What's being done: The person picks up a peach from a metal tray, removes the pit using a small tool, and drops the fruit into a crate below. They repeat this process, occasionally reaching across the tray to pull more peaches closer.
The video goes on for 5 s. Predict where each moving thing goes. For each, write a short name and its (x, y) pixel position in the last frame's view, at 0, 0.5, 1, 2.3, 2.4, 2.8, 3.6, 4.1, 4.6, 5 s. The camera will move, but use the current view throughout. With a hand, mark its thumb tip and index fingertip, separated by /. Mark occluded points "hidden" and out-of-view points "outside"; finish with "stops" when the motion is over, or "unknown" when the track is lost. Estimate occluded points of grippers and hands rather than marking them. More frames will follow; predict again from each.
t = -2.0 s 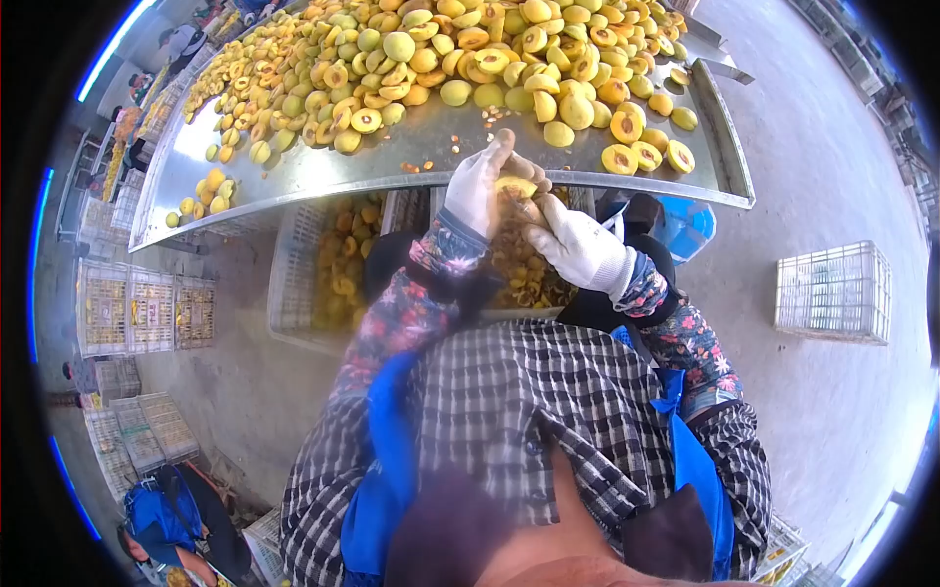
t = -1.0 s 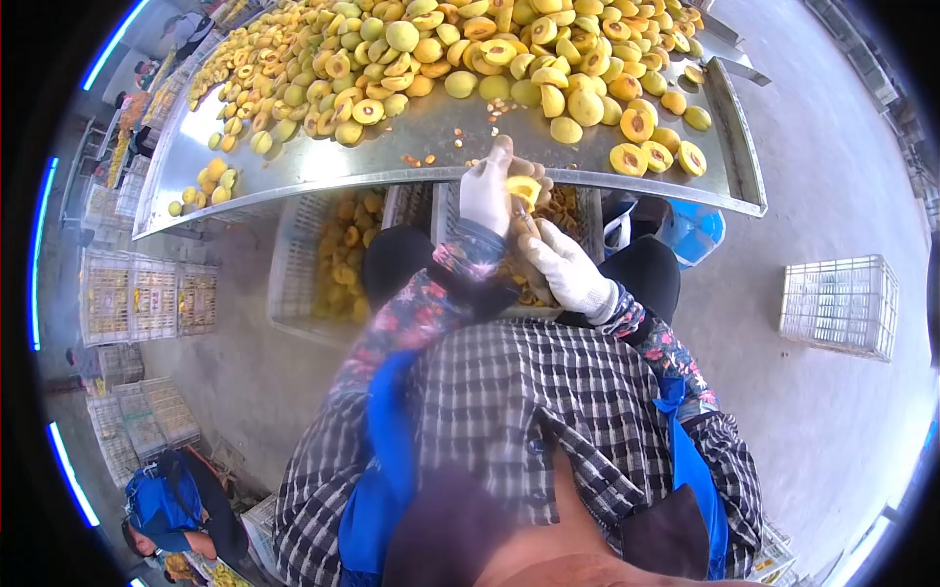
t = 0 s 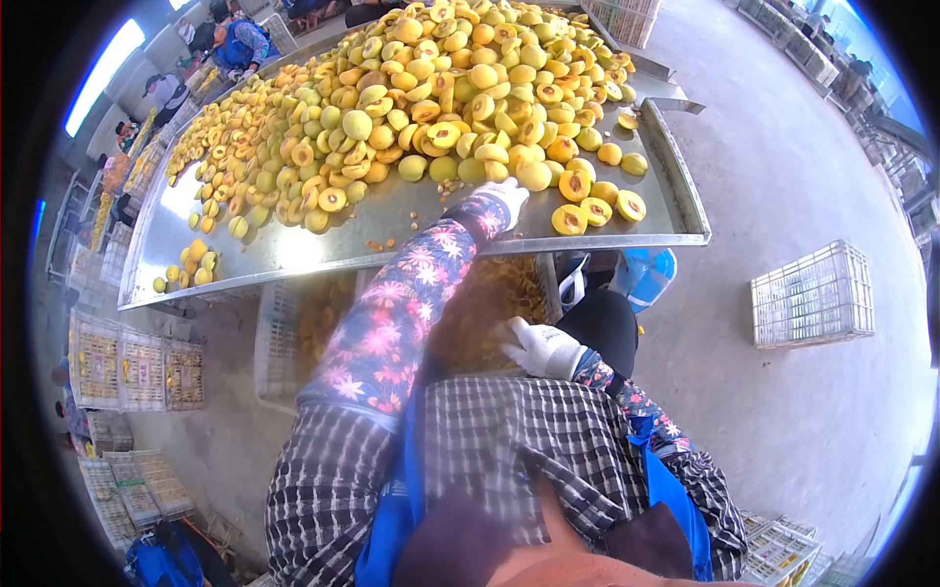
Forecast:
small pitting tool: (502, 332) (489, 265) (473, 278) (494, 313) (504, 319) (517, 301) (506, 252) (486, 274) (491, 287) (490, 299)
yellow peach half: (513, 197) (457, 233) (461, 251) (443, 274) (390, 274) hidden hidden hidden hidden hidden
yellow peach half: hidden (531, 211) (531, 211) (531, 211) (531, 211) (531, 211) (478, 237) (471, 254) (479, 263) (489, 280)
left hand: (513, 211)/(520, 198) (432, 199)/(466, 207) (434, 216)/(471, 238) (415, 229)/(452, 254) (372, 240)/(398, 254) (492, 214)/(483, 189) (462, 222)/(469, 208) (449, 225)/(466, 219) (467, 242)/(479, 237) (489, 251)/(502, 257)
right hand: (519, 352)/(511, 341) (493, 286)/(497, 260) (476, 299)/(481, 276) (498, 330)/(496, 331) (510, 335)/(519, 331) (521, 318)/(519, 313) (505, 276)/(512, 252) (486, 300)/(495, 278) (493, 312)/(499, 300) (496, 311)/(485, 314)

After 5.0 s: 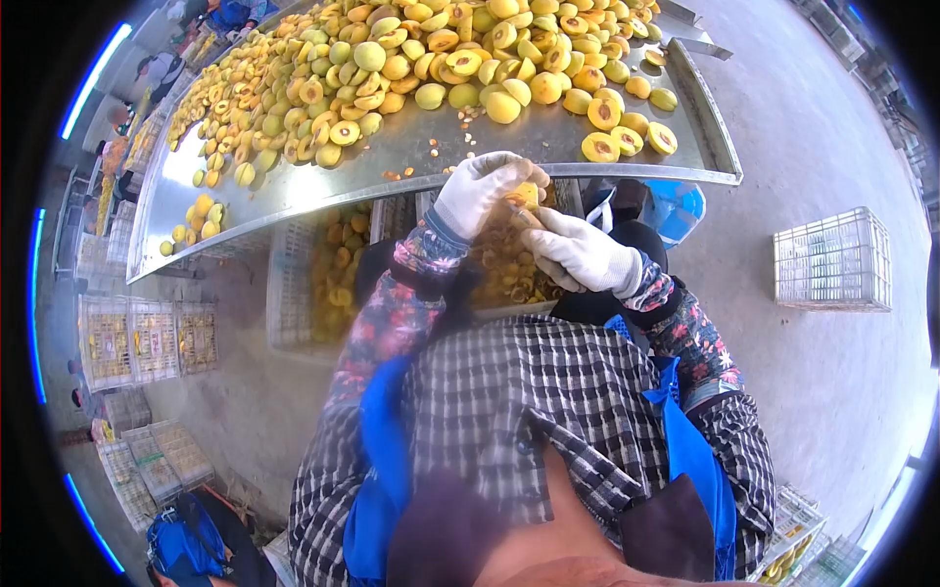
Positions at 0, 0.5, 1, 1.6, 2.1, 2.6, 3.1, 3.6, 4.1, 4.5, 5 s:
small pitting tool: (523, 216) (538, 227) (543, 245) (545, 243) (519, 192) (483, 173) (480, 186) (482, 194) (460, 222) (485, 234) (476, 248)
yellow peach half: (521, 195) (473, 194) hidden hidden hidden hidden hidden hidden hidden hidden hidden
yellow peach half: (502, 107) (502, 107) (502, 107) (477, 126) (442, 138) (463, 156) (463, 161) (466, 166) (463, 193) (378, 220) (318, 271)
left hand: (522, 163)/(535, 173) (449, 157)/(471, 157) (375, 189)/(351, 164) (491, 124)/(473, 109) (419, 131)/(452, 110) (426, 153)/(455, 124) (426, 152)/(457, 134) (440, 150)/(468, 140) (426, 146)/(463, 167) (342, 203)/(365, 193) (330, 271)/(312, 262)
right hand: (530, 228)/(516, 233) (551, 237)/(538, 255) (549, 261)/(554, 262) (550, 259)/(553, 260) (524, 218)/(522, 202) (486, 204)/(494, 180) (482, 213)/(493, 191) (480, 214)/(492, 207) (473, 225)/(462, 247) (491, 246)/(493, 254) (486, 262)/(495, 264)

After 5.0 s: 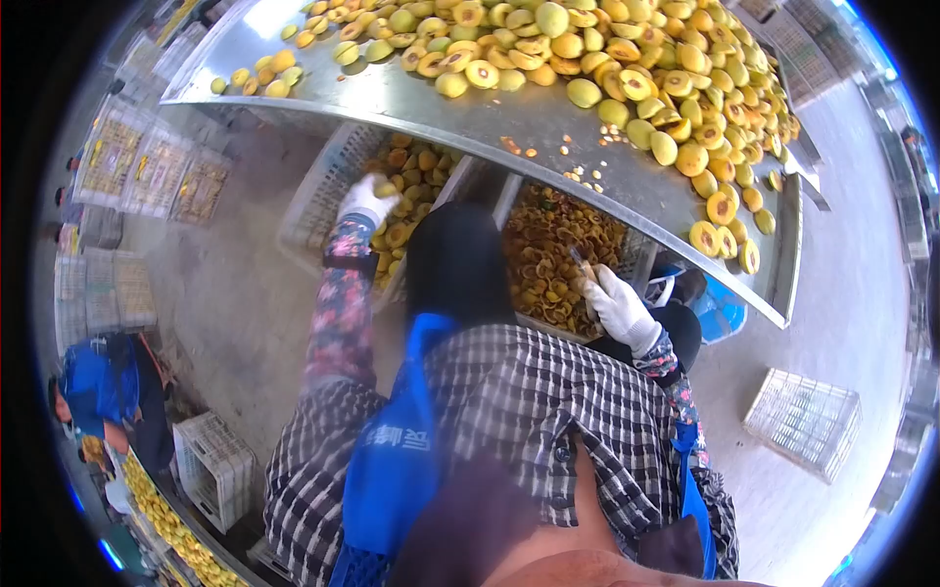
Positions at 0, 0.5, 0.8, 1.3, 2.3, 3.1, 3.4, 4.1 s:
small pitting tool: (582, 264) (580, 273) (604, 272) (624, 293) (667, 219) (649, 228) (659, 229) (636, 253)
yellow peach half: (664, 147) (664, 147) (664, 147) (679, 137) (659, 193) (640, 204) (661, 195) (639, 233)
left hand: (401, 197)/(382, 177) (399, 268)/(396, 260) (387, 152)/(377, 157) (674, 163)/(684, 147) (667, 191)/(671, 167) (638, 166)/(652, 179) (673, 197)/(672, 170) (647, 180)/(657, 213)
right hand: (587, 282)/(589, 287) (583, 284)/(583, 293) (609, 285)/(612, 292) (623, 314)/(619, 301) (657, 242)/(675, 230) (646, 250)/(660, 238) (654, 246)/(653, 237) (644, 267)/(623, 264)

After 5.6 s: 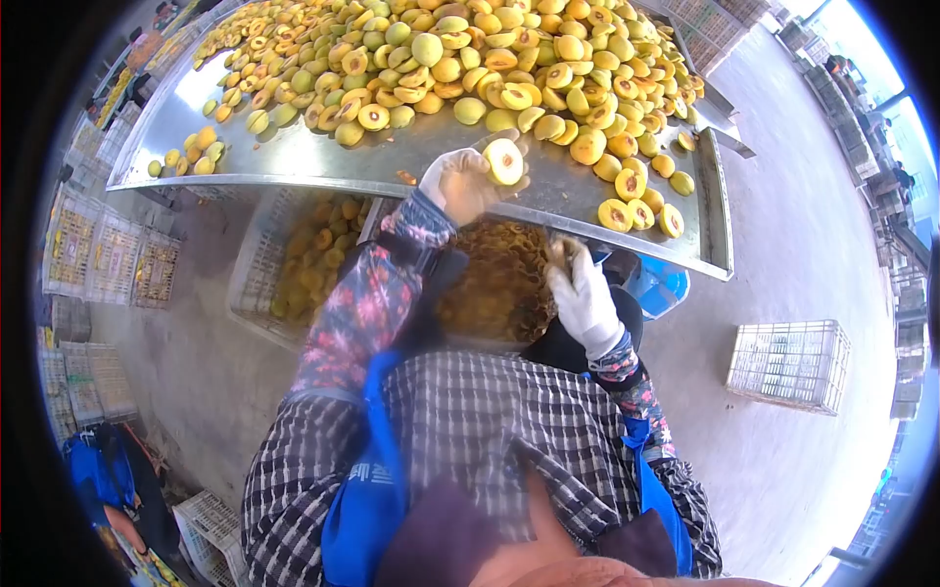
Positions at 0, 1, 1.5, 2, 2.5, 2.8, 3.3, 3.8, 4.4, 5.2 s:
small pitting tool: (557, 252) (502, 216) (506, 206) (497, 212) (519, 276) (543, 260) (549, 241) (546, 241) (689, 214) (612, 41)
yellow peach half: (502, 161) (492, 186) (491, 183) (505, 183) (344, 191) hidden hidden hidden hidden hidden
left hand: (482, 153)/(516, 138) (469, 146)/(496, 158) (489, 128)/(517, 159) (491, 141)/(510, 154) (352, 183)/(346, 161) (300, 213)/(285, 192) (498, 238)/(514, 205) (524, 249)/(531, 218) (393, 125)/(386, 106) (418, 59)/(398, 48)
right hand: (555, 270)/(561, 241) (496, 236)/(501, 224) (509, 217)/(503, 211) (516, 217)/(482, 214) (526, 305)/(523, 280) (543, 291)/(548, 265) (551, 263)/(558, 232) (548, 272)/(551, 223) (689, 220)/(693, 213) (607, 48)/(620, 40)

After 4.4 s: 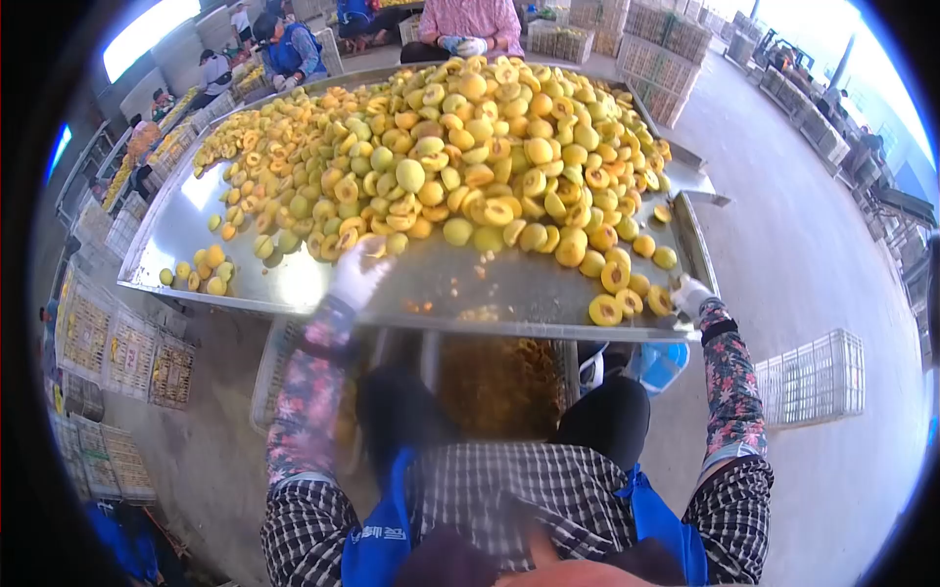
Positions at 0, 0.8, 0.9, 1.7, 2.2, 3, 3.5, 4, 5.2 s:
small pitting tool: (674, 288) (576, 132) (567, 131) (553, 134) (537, 125) (540, 170) (568, 287) (569, 378) (488, 322)
yellow peach: hidden hidden hidden hidden (473, 84) (467, 166) (534, 304) (531, 384) (466, 313)
heap of peach halves: (458, 161) (450, 172) (450, 174) (462, 176) (489, 174) (490, 185) (438, 224) stops
left hand: (389, 261)/(380, 241) (402, 185)/(383, 173) (405, 190)/(385, 176) (455, 161)/(458, 155) (487, 94)/(462, 74) (472, 181)/(460, 154) (537, 324)/(521, 257) (533, 394)/(544, 356) (442, 294)/(462, 281)
right hand: (674, 294)/(678, 285) (572, 142)/(582, 130) (564, 138)/(575, 124) (549, 146)/(550, 131) (532, 133)/(545, 119) (533, 178)/(541, 169) (548, 330)/(536, 260) (530, 406)/(541, 351) (490, 344)/(496, 320)

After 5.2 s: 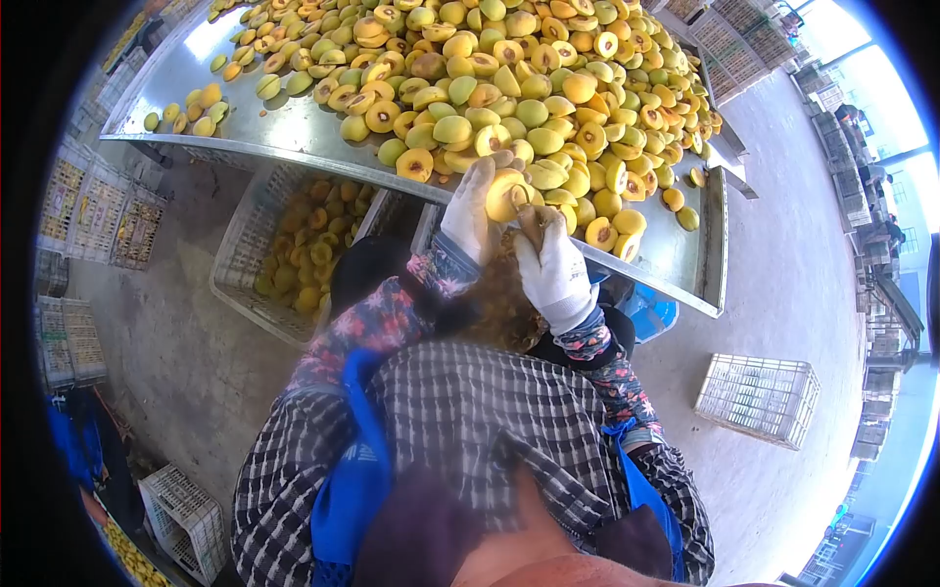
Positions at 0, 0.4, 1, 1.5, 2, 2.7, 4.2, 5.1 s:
small pitting tool: (526, 213) (527, 217) (533, 223) (526, 236) (522, 231) (527, 230) (519, 243) (549, 286)
yellow peach: (507, 195) (523, 203) (519, 205) (510, 213) (517, 202) (525, 201) (432, 192) hidden
left hand: (489, 166)/(511, 160) (510, 182)/(523, 166) (494, 177)/(527, 173) (487, 179)/(506, 180) (493, 169)/(520, 183) (507, 170)/(531, 179) (409, 155)/(431, 161) (536, 217)/(531, 183)
right hand: (520, 239)/(536, 213) (521, 248)/(532, 226) (530, 247)/(543, 234) (525, 252)/(536, 239) (523, 252)/(535, 229) (521, 245)/(517, 237) (512, 262)/(508, 247) (548, 302)/(547, 287)

